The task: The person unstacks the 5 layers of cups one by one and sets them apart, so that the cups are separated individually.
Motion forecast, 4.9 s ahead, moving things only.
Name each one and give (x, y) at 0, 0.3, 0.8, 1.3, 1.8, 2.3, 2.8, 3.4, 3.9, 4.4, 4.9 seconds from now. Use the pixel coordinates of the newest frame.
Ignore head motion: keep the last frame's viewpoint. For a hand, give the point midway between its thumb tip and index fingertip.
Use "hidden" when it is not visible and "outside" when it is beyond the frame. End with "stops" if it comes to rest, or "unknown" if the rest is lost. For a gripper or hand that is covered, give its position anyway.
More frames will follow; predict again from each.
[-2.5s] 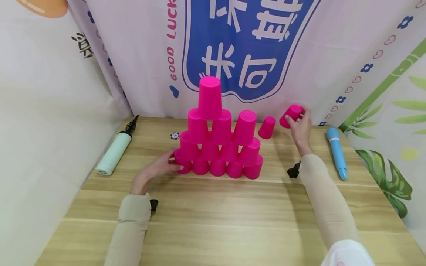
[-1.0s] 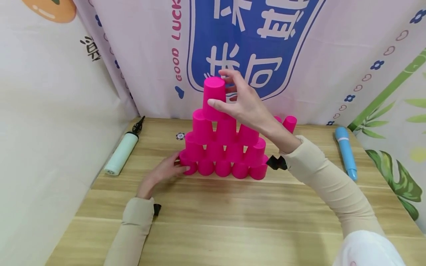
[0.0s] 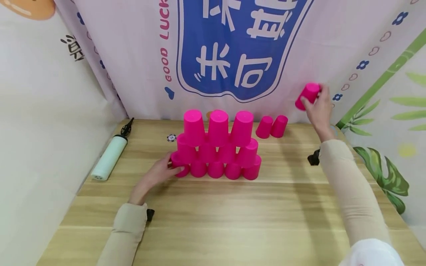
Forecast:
pink plastic cup: (308, 97) (301, 122) (297, 129) (292, 128) stops
pink plastic cup: (242, 129) (242, 129) (242, 129) (242, 129) (240, 130) (279, 118) (276, 140) stops
pink plastic cup: (218, 128) (218, 128) (218, 128) (218, 128) (218, 128) (218, 128) (218, 128) (218, 128) (218, 128) (229, 118) (302, 122)
right hand: (304, 89) (299, 116) (296, 122) (256, 109) (235, 122) (271, 113) (272, 133) (273, 126) (219, 113) (225, 112) (300, 114)

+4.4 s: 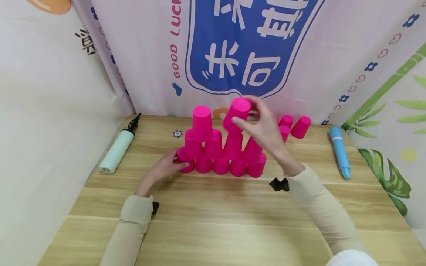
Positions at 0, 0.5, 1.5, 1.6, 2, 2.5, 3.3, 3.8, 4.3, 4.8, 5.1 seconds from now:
pink plastic cup: (237, 115) (309, 121) (296, 137) (301, 134) stops
pink plastic cup: (202, 123) (202, 123) (202, 123) (202, 123) (202, 123) (202, 123) (313, 106) (320, 135) (316, 138) (319, 136) (319, 136)
right hand: (234, 109) (307, 114) (297, 123) (298, 116) (228, 112) (193, 116) (305, 100) (316, 129) (315, 132) (273, 130) (252, 141)

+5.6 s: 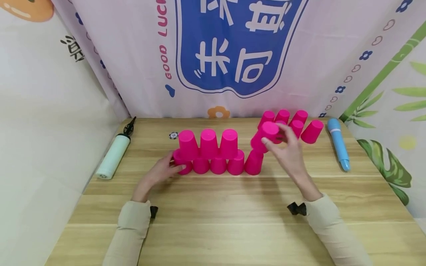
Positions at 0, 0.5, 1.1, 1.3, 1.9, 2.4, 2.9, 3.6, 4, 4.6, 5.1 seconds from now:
pink plastic cup: (265, 137) (289, 145) (285, 145) stops
pink plastic cup: (229, 144) (229, 144) (229, 144) (229, 144) (229, 144) (270, 124) (315, 131) (306, 142) stops
pink plastic cup: (209, 144) (209, 144) (209, 144) (209, 144) (209, 144) (209, 144) (209, 144) (209, 144) (209, 144) (208, 144) (249, 133)
right hand: (263, 133) (287, 139) (286, 137) (282, 129) (223, 136) (266, 119) (315, 123) (305, 134) (286, 119) (200, 137) (246, 128)

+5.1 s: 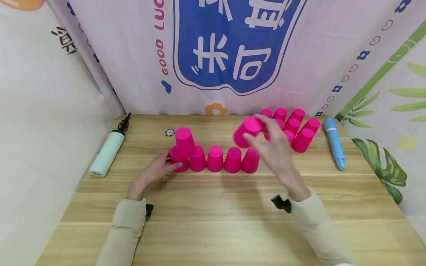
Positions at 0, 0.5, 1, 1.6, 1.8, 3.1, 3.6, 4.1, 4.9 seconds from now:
pink plastic cup: (248, 132) (328, 145) (320, 152) stops
pink plastic cup: (185, 142) (185, 142) (185, 142) (185, 142) (185, 142) (290, 131) (303, 151) stops
right hand: (244, 127) (327, 136) (319, 144) (321, 130) (287, 125) (282, 123) (301, 143) (300, 145) (245, 154)

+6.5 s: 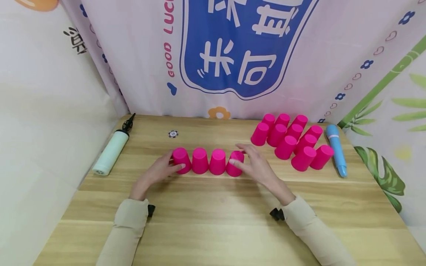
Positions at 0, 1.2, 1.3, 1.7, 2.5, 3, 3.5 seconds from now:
pink plastic cup: (235, 163) (264, 145) stops
pink plastic cup: (218, 162) (218, 162) (218, 162) (218, 162) (266, 159) (276, 159) (275, 158)
right hand: (229, 152) (260, 138) (261, 138) (221, 147) (259, 152) (270, 151) (269, 148)

